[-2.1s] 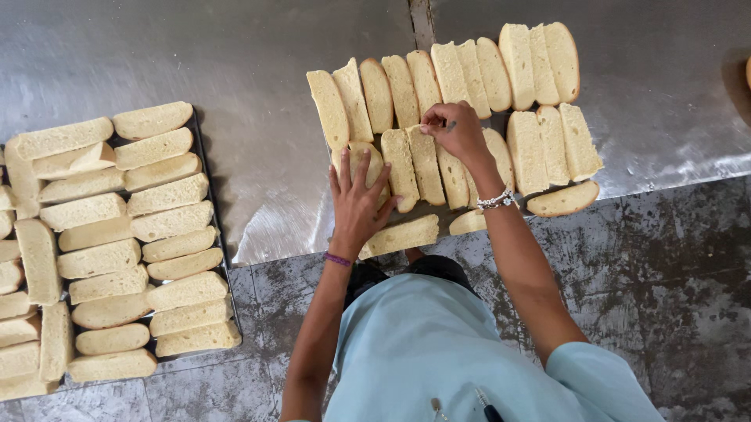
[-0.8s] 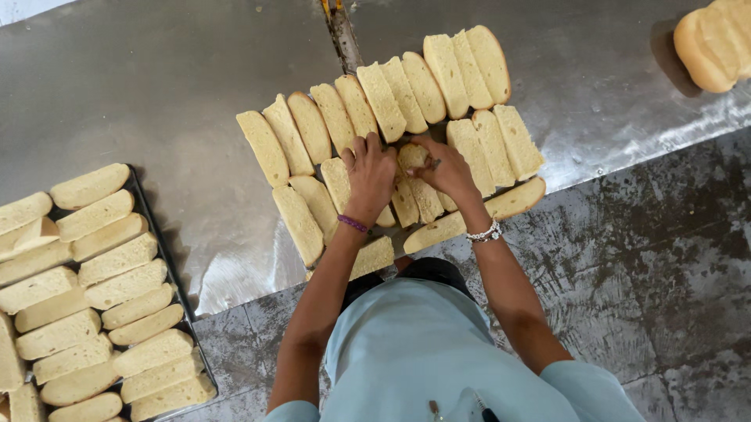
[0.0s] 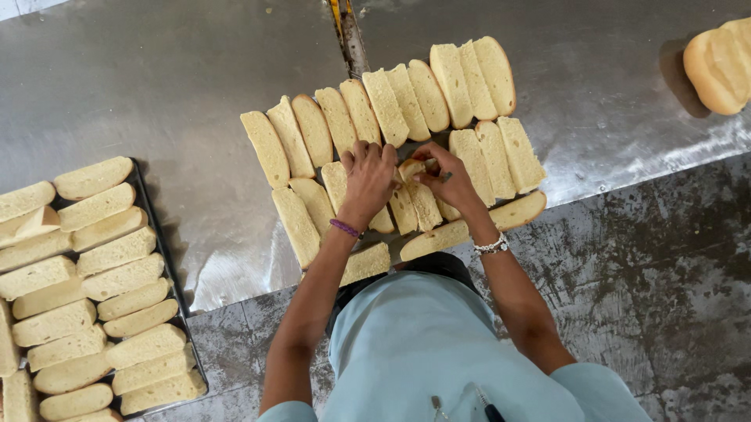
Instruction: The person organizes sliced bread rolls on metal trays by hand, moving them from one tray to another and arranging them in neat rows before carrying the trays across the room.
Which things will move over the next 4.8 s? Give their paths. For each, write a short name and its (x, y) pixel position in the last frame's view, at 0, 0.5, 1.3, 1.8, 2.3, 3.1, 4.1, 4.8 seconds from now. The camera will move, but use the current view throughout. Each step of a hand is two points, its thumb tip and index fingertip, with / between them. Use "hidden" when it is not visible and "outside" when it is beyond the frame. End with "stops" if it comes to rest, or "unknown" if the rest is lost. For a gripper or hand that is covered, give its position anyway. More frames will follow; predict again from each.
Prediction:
thin bread slice: (435, 240) (435, 240) (435, 240) (435, 240) (435, 240) (435, 240) (413, 236) (417, 221)
long rectangular bread slice: (359, 265) (359, 265) (359, 265) (359, 265) (359, 265) (359, 265) (344, 264) (340, 254)
crust-tipped bread slice: (420, 195) (419, 192) (417, 181) (418, 178) (401, 178) stops
left hand: (393, 183)/(388, 162) (393, 180)/(396, 148) (408, 177)/(406, 151) (420, 205)/(419, 187) (414, 209)/(411, 189) (458, 205)/(475, 173) (337, 244)/(335, 239) (357, 267)/(362, 251)
right hand: (414, 178)/(417, 158) (415, 175)/(417, 155) (450, 158)/(450, 143) (447, 184)/(445, 173) (434, 151)/(438, 151) (503, 166)/(504, 139) (429, 243)/(414, 233) (436, 232)/(413, 222)

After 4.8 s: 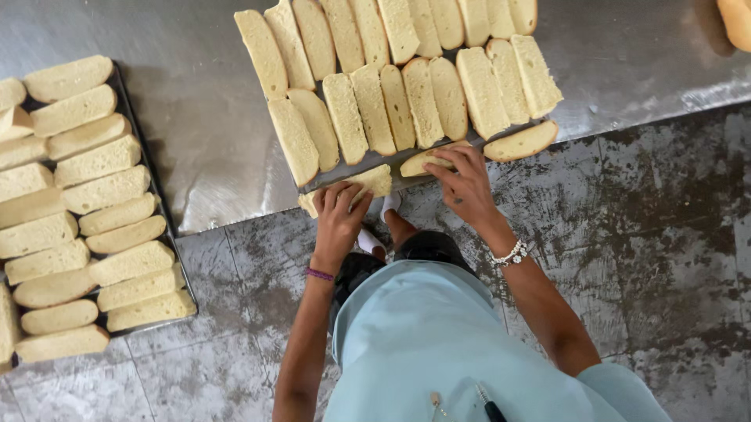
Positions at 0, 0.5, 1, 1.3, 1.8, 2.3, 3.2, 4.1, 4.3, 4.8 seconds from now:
thin bread slice: (433, 161) (453, 148) (485, 171) (664, 174) hidden hidden hidden hidden hidden hidden
porous bread slice: hidden hidden hidden hidden hidden hidden hidden outside outside (730, 203)
long rectangular bread slice: (346, 191) (340, 180) (309, 167) stops
left hand: (362, 209)/(369, 191) (369, 194)/(369, 178) (471, 167)/(468, 149) (521, 206)/(522, 183) (616, 233)/(619, 219) outside outside outside outside (738, 249)/(692, 226)
right hand: (448, 178)/(426, 165) (456, 163)/(448, 142) (490, 182)/(494, 163) (655, 194)/(649, 181) (678, 246)/(678, 225) outside outside outside outside (713, 217)/(692, 201)

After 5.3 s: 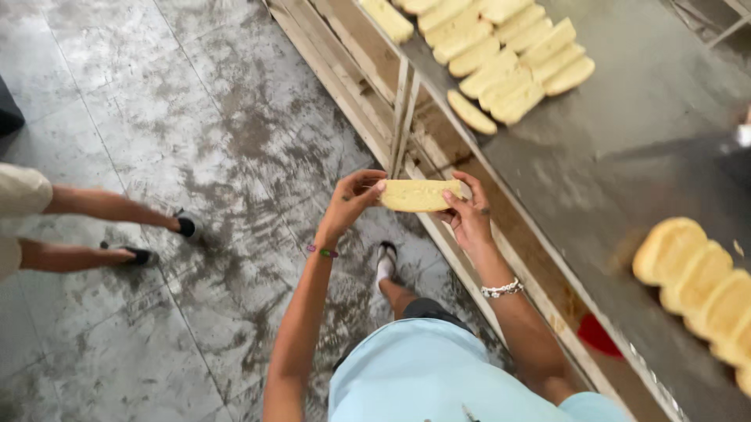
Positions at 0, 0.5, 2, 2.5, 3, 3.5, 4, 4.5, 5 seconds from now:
thin crusty bread slice: (472, 113) (472, 113) (509, 186) hidden hidden hidden hidden hidden hidden
porous bread slice: (420, 195) (438, 119) (436, 107) (422, 95) stops
long rectangular bread slice: (386, 16) (386, 16) (393, 39) (380, 33) stops
left hand: (381, 186)/(384, 177) (363, 74)/(364, 62) (405, 80)/(416, 75) (460, 146)/(474, 146) (608, 327)/(627, 336) outside outside outside outside
right hand: (448, 197)/(455, 180) (449, 125)/(463, 119) (527, 220)/(530, 222) (684, 339)/(665, 332) outside outside outside outside outside

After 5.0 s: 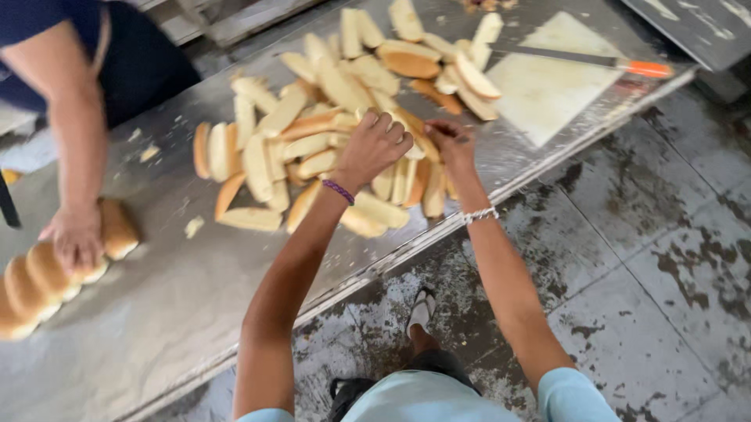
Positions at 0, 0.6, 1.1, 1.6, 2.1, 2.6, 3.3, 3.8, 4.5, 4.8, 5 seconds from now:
wide bread slice: (411, 132) (147, 375) outside outside outside outside outside outside outside outside outside
left hand: (398, 145)/(405, 138) outside/(90, 414) outside outside outside outside outside outside outside outside outside
right hand: (426, 124)/(431, 116) (137, 378)/(130, 371) outside outside outside outside outside outside outside outside outside

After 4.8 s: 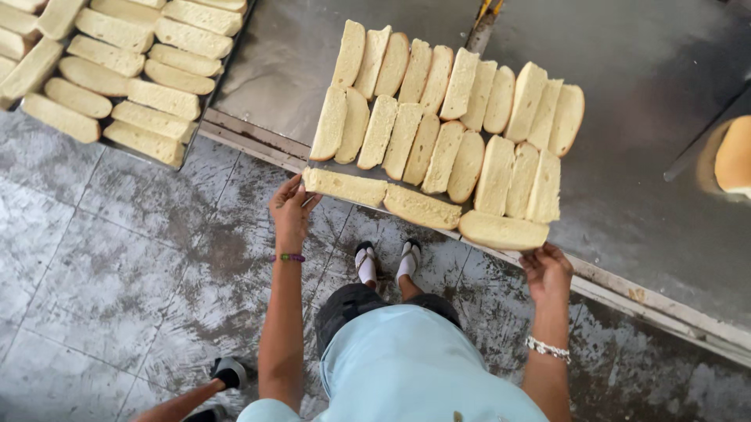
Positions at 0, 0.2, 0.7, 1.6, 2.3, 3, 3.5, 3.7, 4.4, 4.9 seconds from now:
metal tray of sliced bread: (444, 138) (434, 149) (386, 160) (307, 140) (300, 129) (286, 123) (264, 118) stops
porous bread slice: (422, 207) (401, 215) (325, 212) (224, 127) (219, 108) (208, 95) (178, 87) stops
wide bread slice: (503, 231) (482, 262) (350, 336) (113, 223) (136, 189) (135, 164) (111, 159) (124, 152) stops
long rectangular bread slice: (345, 186) (328, 190) (266, 171) (221, 69) (232, 49) (237, 36) (227, 25) stops
crust-tipped bread slice: (442, 157) (427, 173) (363, 196) (251, 151) (250, 128) (240, 115) (217, 109) (225, 108) stops
flat-ended bread slice: (377, 131) (364, 140) (316, 145) (260, 92) (264, 72) (261, 61) (242, 50) stops
tapered bread slice: (329, 123) (318, 130) (272, 131) (241, 60) (259, 36) (266, 23) (258, 7) (264, 3) stops
left hand: (300, 185)/(302, 175) (285, 186)/(288, 178) (350, 257)/(362, 251) (232, 224)/(240, 213) (239, 195)/(243, 192) (240, 182)/(243, 178) (233, 189)/(240, 183) (237, 221)/(246, 213) (265, 205)/(282, 197) (222, 188)/(239, 181)
right hand: (538, 252)/(541, 244) (513, 270)/(513, 248) (412, 302)/(408, 276) (401, 253)/(383, 239) (409, 222)/(392, 209) (403, 220)/(387, 206) (410, 221)/(393, 211) (418, 223)/(419, 214) (373, 188)/(374, 180) (361, 117)/(366, 91)

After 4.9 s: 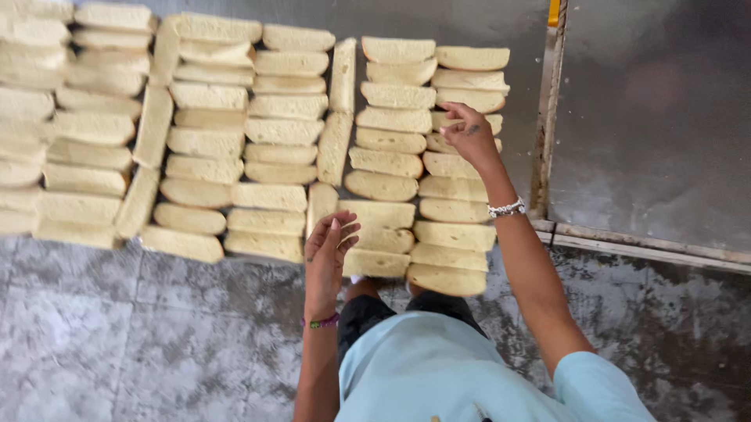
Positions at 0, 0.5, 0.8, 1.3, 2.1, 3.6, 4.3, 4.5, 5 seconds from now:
flat-ended bread slice: (398, 96) (415, 103) (408, 109) (397, 125) stops
left hand: (333, 223)/(345, 213) (311, 195)/(325, 191) (323, 180)/(336, 176) (386, 161)/(386, 140) (406, 159)/(415, 136) (418, 101)/(419, 70) (418, 100)/(419, 67) (399, 107)/(401, 75) (366, 189)/(371, 170)
right hand: (442, 131)/(443, 105) (444, 133)/(445, 110) (437, 139)/(438, 116) (439, 123)/(440, 103) (424, 93)/(427, 73) (491, 121)/(516, 102) (513, 163)/(523, 137) (509, 164)/(520, 151) (475, 188)/(496, 173)

